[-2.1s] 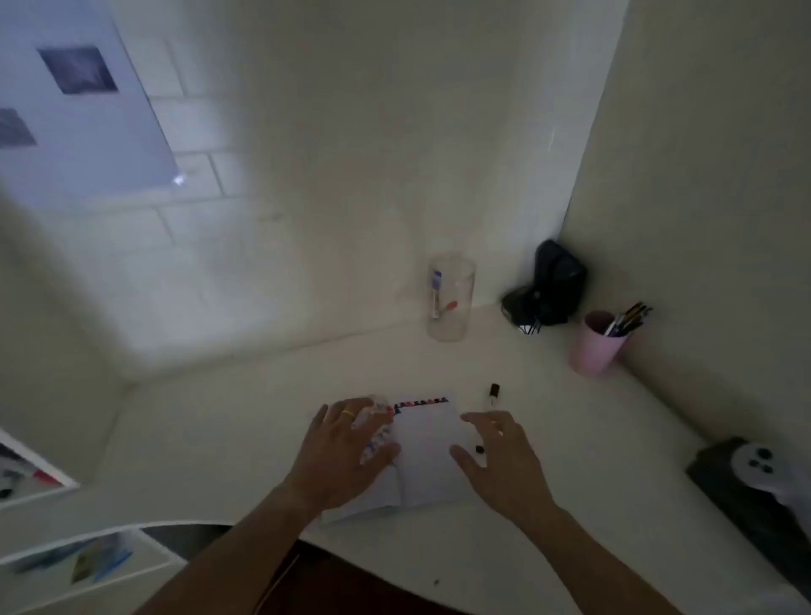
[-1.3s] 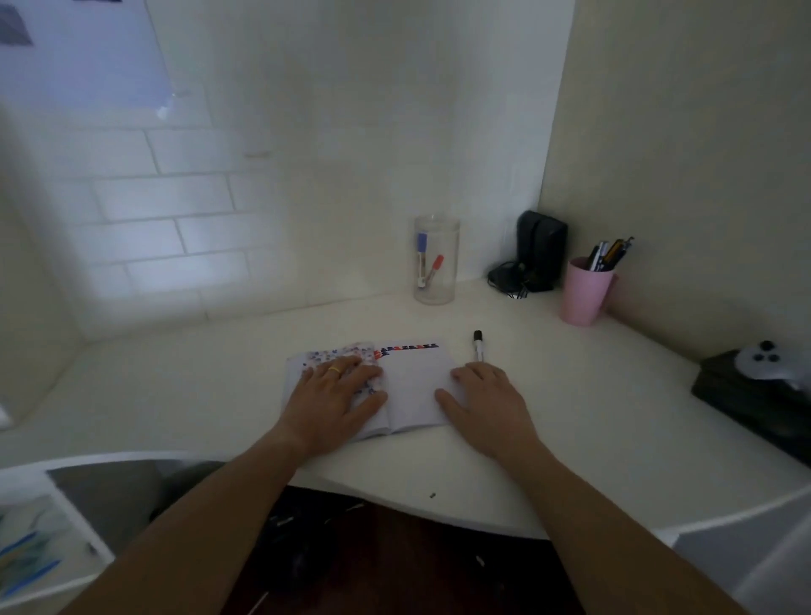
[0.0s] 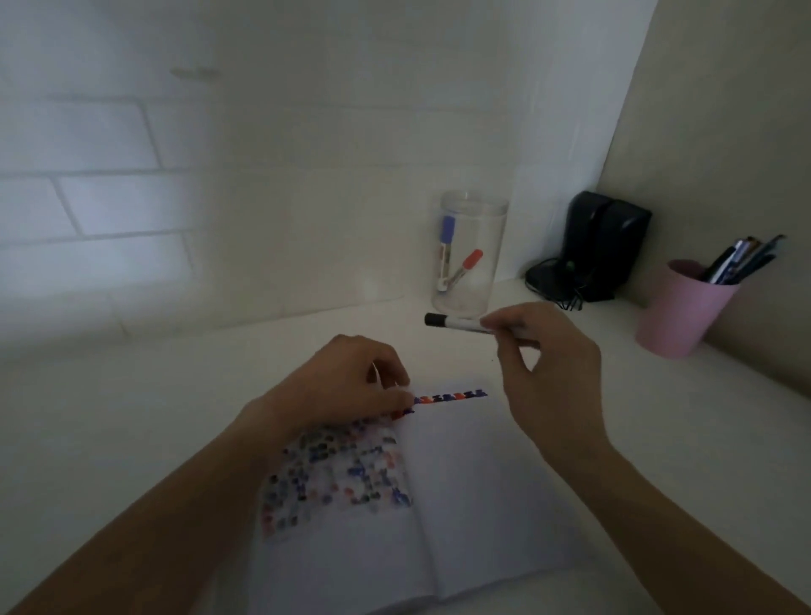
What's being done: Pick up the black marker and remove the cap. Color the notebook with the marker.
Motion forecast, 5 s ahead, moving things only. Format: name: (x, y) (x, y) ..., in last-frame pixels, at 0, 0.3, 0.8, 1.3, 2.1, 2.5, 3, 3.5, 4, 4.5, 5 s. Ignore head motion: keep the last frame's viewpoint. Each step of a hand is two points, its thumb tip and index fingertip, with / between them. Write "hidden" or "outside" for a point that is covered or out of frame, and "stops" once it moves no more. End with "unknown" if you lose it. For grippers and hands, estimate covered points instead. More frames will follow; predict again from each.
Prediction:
black whiteboard marker: (482, 327) (456, 362) (487, 348) (495, 353) (502, 343) (542, 344) (516, 375) (512, 392) stops
black marker cap: (435, 320) (397, 360) (426, 366) (441, 374) (438, 363) (404, 338) (421, 366) stops
left hand: (412, 399)/(407, 387) (408, 370)/(402, 328) (439, 371)/(426, 365) (444, 361)/(423, 391) (428, 350)/(415, 378) (398, 332)/(410, 356) (411, 361)/(410, 384) (413, 371)/(416, 382) stops
right hand: (504, 334)/(490, 321) (486, 354)/(488, 336) (489, 352)/(469, 338) (481, 347)/(454, 365) (471, 333)/(445, 353) (516, 333)/(490, 349) (465, 395)/(466, 395) (457, 410)/(451, 412) (458, 409)/(453, 415) (457, 414)/(454, 420) (454, 415)/(450, 420)

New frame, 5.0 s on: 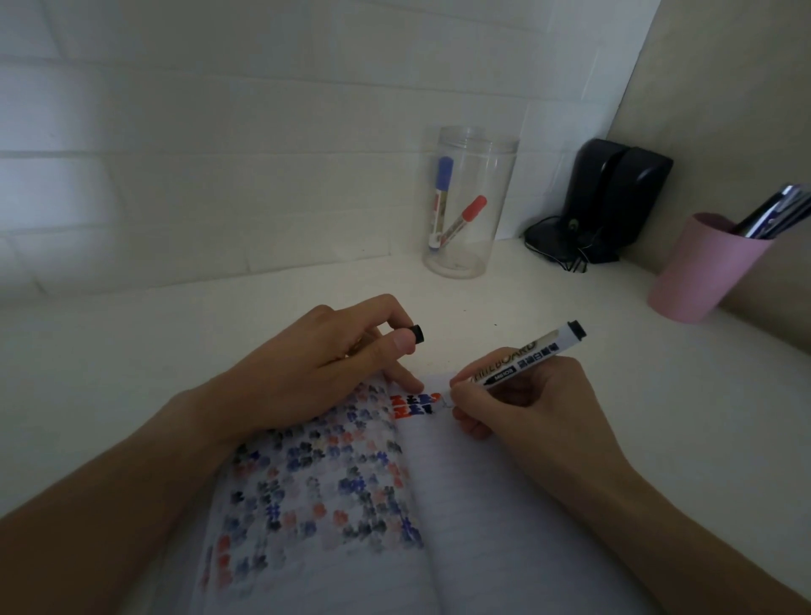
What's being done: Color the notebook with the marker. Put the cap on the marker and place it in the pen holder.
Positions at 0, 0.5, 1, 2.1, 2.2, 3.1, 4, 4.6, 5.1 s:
black whiteboard marker: (516, 361) (517, 361) (568, 331) (510, 343) (507, 339) (496, 337) (468, 326) (490, 224) (487, 139)
black marker cap: (414, 335) (416, 334) (411, 329) (417, 339) (417, 335) (404, 319) (542, 324) (544, 160) (502, 83)
left hand: (414, 333)/(416, 348) (416, 332)/(417, 349) (411, 331)/(412, 341) (425, 351)/(428, 331) (429, 350)/(428, 331) (423, 324)/(417, 315) (421, 327)/(424, 311) (367, 282)/(385, 281) (356, 277)/(376, 273)
right hand: (461, 387)/(456, 393) (463, 388)/(459, 390) (503, 338)/(502, 332) (506, 341)/(474, 322) (508, 341)/(487, 323) (499, 338)/(474, 316) (488, 339)/(520, 313) (511, 196)/(558, 153) (507, 90)/(507, 71)

